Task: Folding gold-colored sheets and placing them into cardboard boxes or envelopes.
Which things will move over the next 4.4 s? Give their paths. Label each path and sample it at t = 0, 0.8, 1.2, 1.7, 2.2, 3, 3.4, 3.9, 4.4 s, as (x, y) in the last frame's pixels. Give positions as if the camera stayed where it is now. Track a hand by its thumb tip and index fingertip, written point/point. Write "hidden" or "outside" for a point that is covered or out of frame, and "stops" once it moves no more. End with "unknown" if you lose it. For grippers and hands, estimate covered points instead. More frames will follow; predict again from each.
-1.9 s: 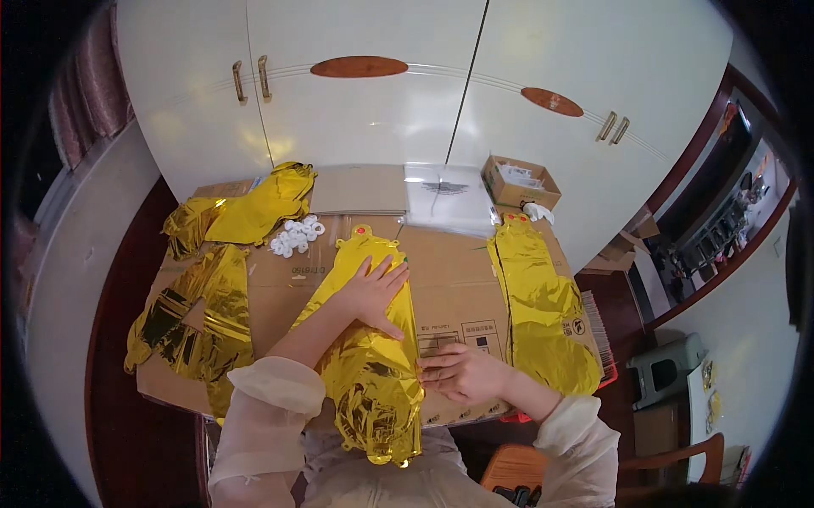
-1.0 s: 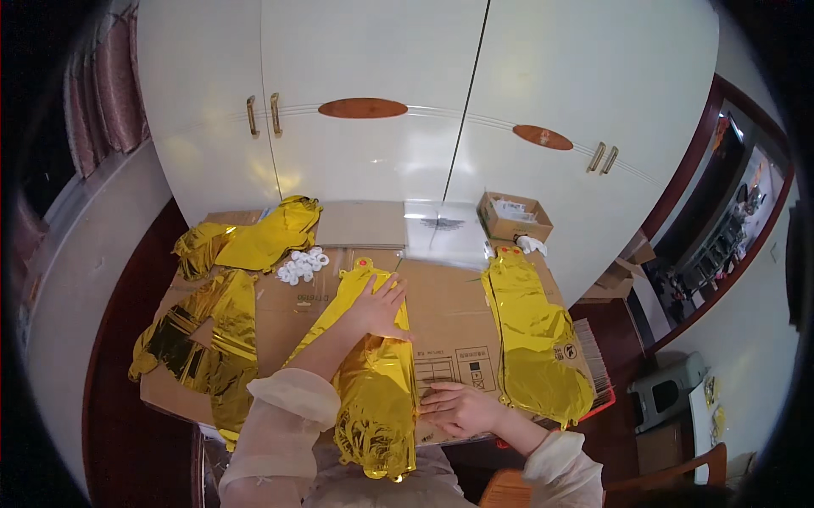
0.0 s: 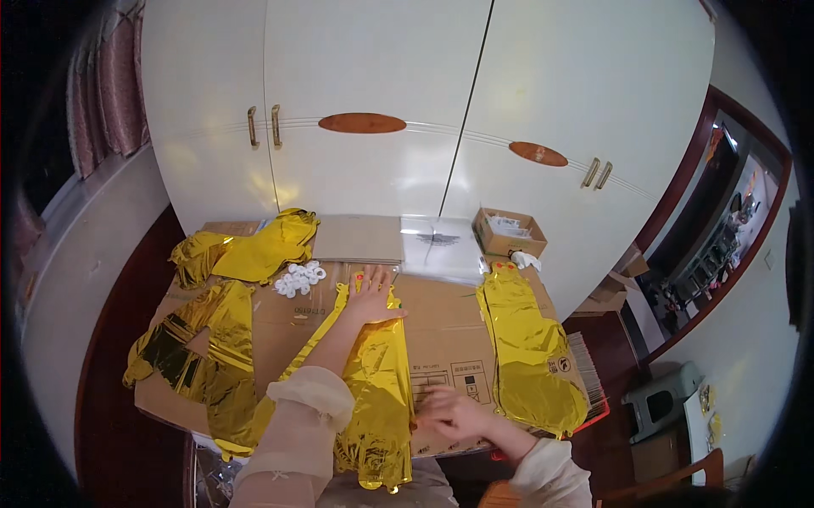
right hand: (431, 421)/(418, 417) (436, 385)/(407, 382) (441, 421)/(415, 413) (439, 431)/(415, 424) (399, 352)/(403, 328) (403, 351)/(407, 326) (347, 383)/(334, 366) (354, 387)/(341, 376) (379, 388)/(366, 379)

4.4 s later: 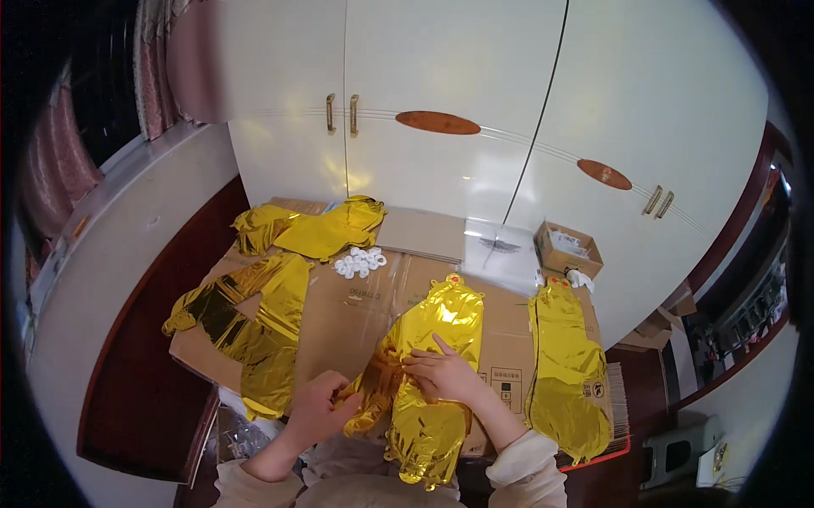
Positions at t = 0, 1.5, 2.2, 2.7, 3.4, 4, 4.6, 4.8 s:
left hand: (358, 399)/(345, 393) (414, 379)/(423, 330) unknown
right hand: (419, 380)/(408, 369) (447, 378)/(445, 371) (445, 373)/(443, 362) (446, 377)/(442, 368) (447, 378)/(441, 369) (446, 377)/(440, 370) (445, 376)/(437, 368) (445, 375)/(437, 364)

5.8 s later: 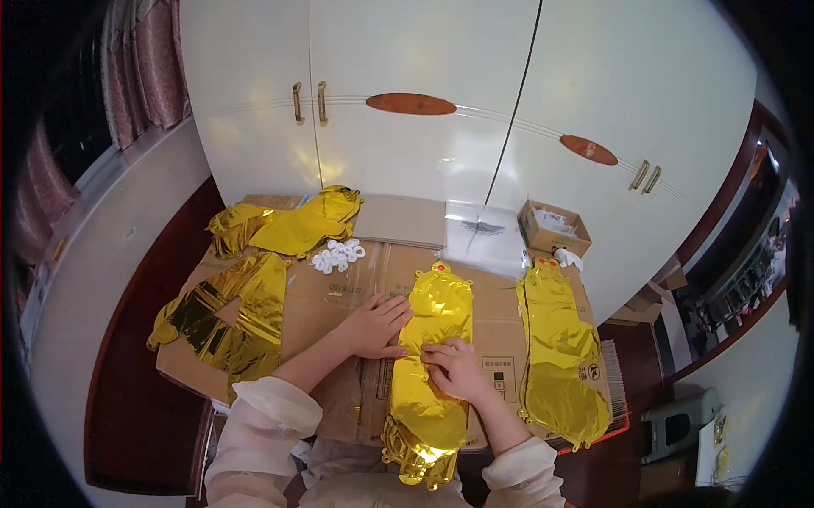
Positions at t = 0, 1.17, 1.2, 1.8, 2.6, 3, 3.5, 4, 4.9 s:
left hand: (405, 353)/(408, 311) (401, 369)/(408, 303) (401, 369)/(408, 303) (410, 333)/(407, 289) (407, 371)/(411, 324) (410, 375)/(413, 325) (409, 366)/(409, 316) (404, 355)/(399, 300) (408, 352)/(409, 302)
right hand: (433, 369)/(426, 360) (401, 423)/(386, 403) (401, 426)/(385, 407) (399, 435)/(381, 421) (427, 390)/(415, 364) (437, 361)/(436, 337) (434, 369)/(422, 353) stops

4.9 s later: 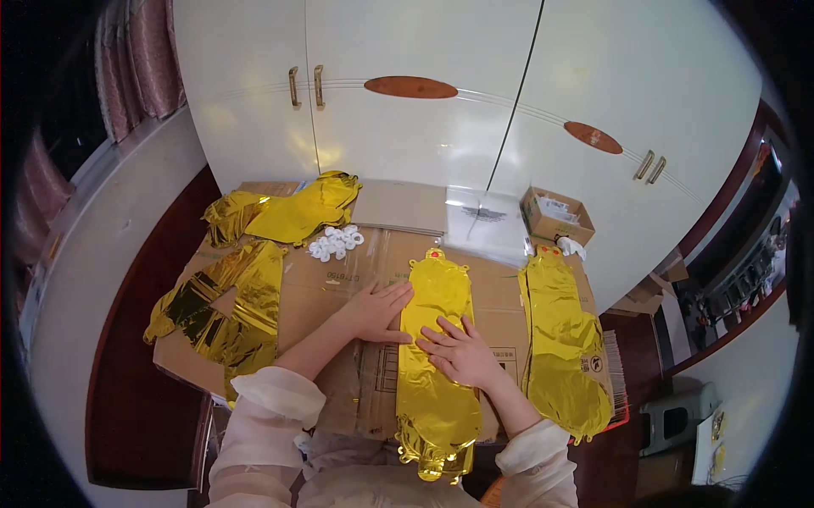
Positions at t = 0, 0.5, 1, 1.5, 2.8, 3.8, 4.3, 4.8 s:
left hand: (408, 342)/(408, 290) (406, 307)/(405, 273) (405, 288)/(405, 263) (407, 289)/(407, 263) (377, 231)/(378, 215) (378, 202)/(375, 204) (411, 206)/(438, 201) (422, 215)/(429, 210)
right hand: (432, 360)/(421, 341) (431, 360)/(420, 340) (420, 363)/(410, 342) (412, 403)/(395, 383) (465, 334)/(459, 317) (459, 336)/(458, 318) stops

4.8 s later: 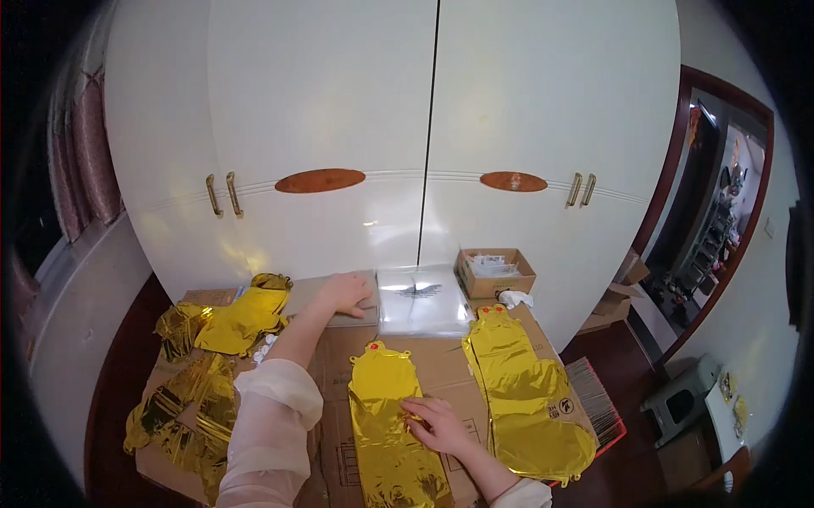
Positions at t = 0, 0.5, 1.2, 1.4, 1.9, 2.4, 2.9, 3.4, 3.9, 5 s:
gold foil balloon sheet: (392, 427) (392, 427) (392, 427) (392, 427) (392, 427) (402, 444) (408, 442) (411, 441) (410, 442) (411, 464)
gray cardboard backing card: (333, 296) (325, 304) (399, 423) stops
left hand: (356, 305)/(363, 297) (330, 316)/(332, 308) (389, 445)/(400, 419) (386, 447)/(401, 423) (390, 449)/(402, 426) (388, 449)/(401, 427) (394, 456)/(404, 430) stops
right hand: (410, 423)/(403, 403) (420, 411)/(419, 390) (434, 417)/(445, 386) (434, 428)/(443, 401) (438, 479)/(431, 465) outside/(428, 503) outside/(427, 504) outside/(378, 490) outside/(366, 499) (443, 500)/(427, 491)

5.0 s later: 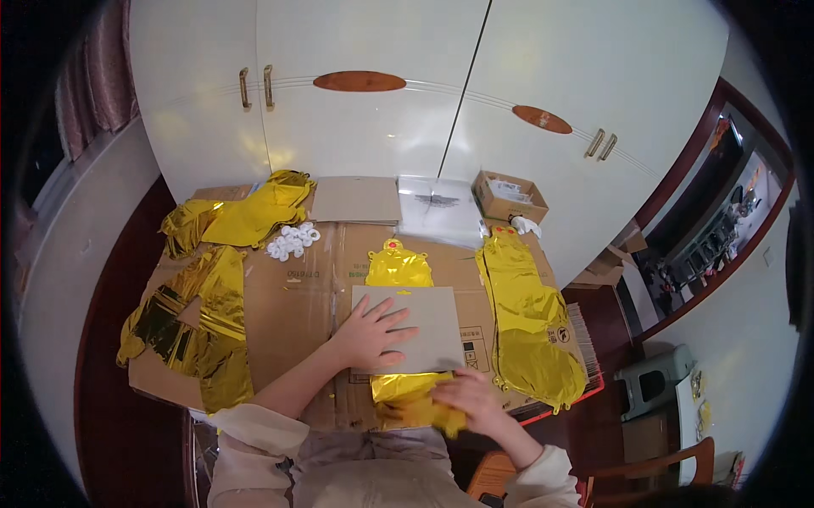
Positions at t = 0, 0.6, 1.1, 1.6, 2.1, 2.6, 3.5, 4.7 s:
gold foil balloon sheet: (407, 375) (405, 322) (406, 320) (402, 319) (399, 317) (405, 349) stops
gray cardboard backing card: (406, 329) (406, 329) (406, 329) (400, 329) (398, 329) (401, 366) stops
left hand: (401, 358)/(413, 330) (386, 350)/(397, 329) (398, 376)/(396, 354) (429, 412)/(432, 370) (430, 412)/(432, 369) (434, 457)/(437, 414) (433, 458)/(436, 414) (436, 456)/(430, 408)
right hand: (445, 408)/(433, 395) (421, 327)/(422, 316) (422, 326)/(424, 308) (421, 323)/(423, 310) (417, 315)/(420, 287) (427, 352)/(429, 327) (421, 342)/(417, 328) (429, 380)/(431, 324)

